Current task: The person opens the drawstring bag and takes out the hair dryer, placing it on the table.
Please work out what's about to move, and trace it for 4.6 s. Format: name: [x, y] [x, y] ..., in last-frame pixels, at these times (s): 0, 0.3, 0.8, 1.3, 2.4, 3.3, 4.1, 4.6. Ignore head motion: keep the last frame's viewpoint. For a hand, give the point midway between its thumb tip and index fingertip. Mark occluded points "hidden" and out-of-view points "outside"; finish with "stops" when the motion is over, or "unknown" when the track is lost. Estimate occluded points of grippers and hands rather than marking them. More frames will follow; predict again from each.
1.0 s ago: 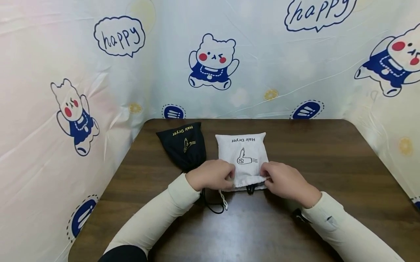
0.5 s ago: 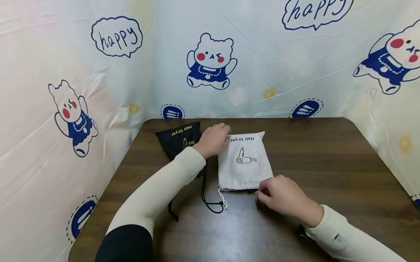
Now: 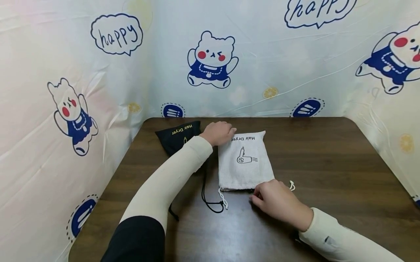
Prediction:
left hand: [228, 130] [229, 135] [227, 137] [224, 140] [217, 148] [216, 159] stops
right hand: [246, 200] [247, 198] [248, 196] [257, 190] [272, 173] [272, 163] [273, 156] [273, 156]

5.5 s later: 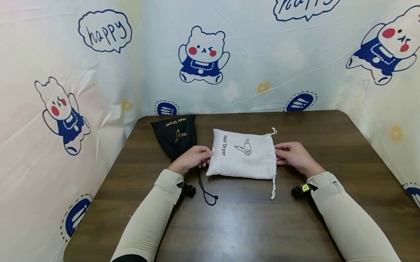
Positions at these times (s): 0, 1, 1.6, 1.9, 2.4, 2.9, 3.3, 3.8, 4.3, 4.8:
right hand: [267, 150] [270, 150] [272, 148] [275, 147] [276, 147] [278, 147] [279, 147] [281, 146] stops

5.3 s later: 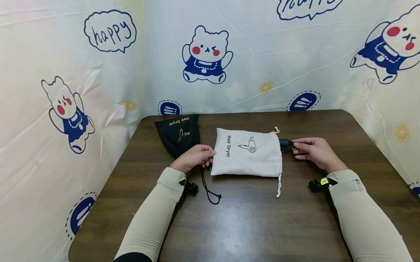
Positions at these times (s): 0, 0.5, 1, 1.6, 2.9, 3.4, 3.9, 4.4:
right hand: [289, 143] [289, 143] [289, 143] [292, 142] [298, 141] [301, 140] [301, 140] [304, 139]

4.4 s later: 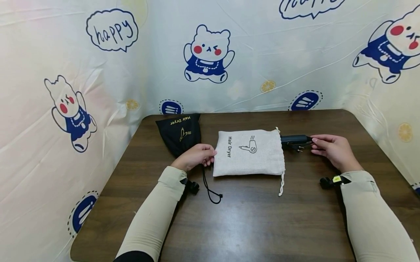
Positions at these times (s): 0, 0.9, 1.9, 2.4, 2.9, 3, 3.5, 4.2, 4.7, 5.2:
right hand: [307, 139] [310, 137] [314, 136] [316, 135] [317, 134] [317, 134] [313, 137] [308, 138] [310, 136] [312, 135]

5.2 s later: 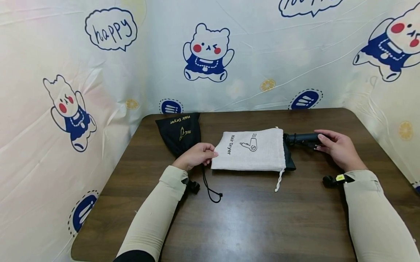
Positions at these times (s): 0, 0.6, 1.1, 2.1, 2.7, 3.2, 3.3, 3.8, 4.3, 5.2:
dark hair dryer: [297, 141] [297, 142] [298, 142] [297, 142] [297, 143] [297, 143] [297, 143] [299, 146] [300, 149] [303, 150]
right hand: [312, 134] [313, 134] [312, 134] [312, 134] [313, 132] [314, 132] [314, 132] [315, 133] [314, 134] [321, 133]

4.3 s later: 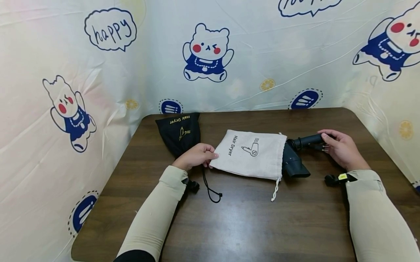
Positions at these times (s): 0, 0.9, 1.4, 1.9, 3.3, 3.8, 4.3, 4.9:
dark hair dryer: [300, 148] [303, 150] [307, 151] hidden [325, 127] [333, 123] [344, 118] [344, 118]
right hand: [314, 134] [321, 133] [327, 133] unknown

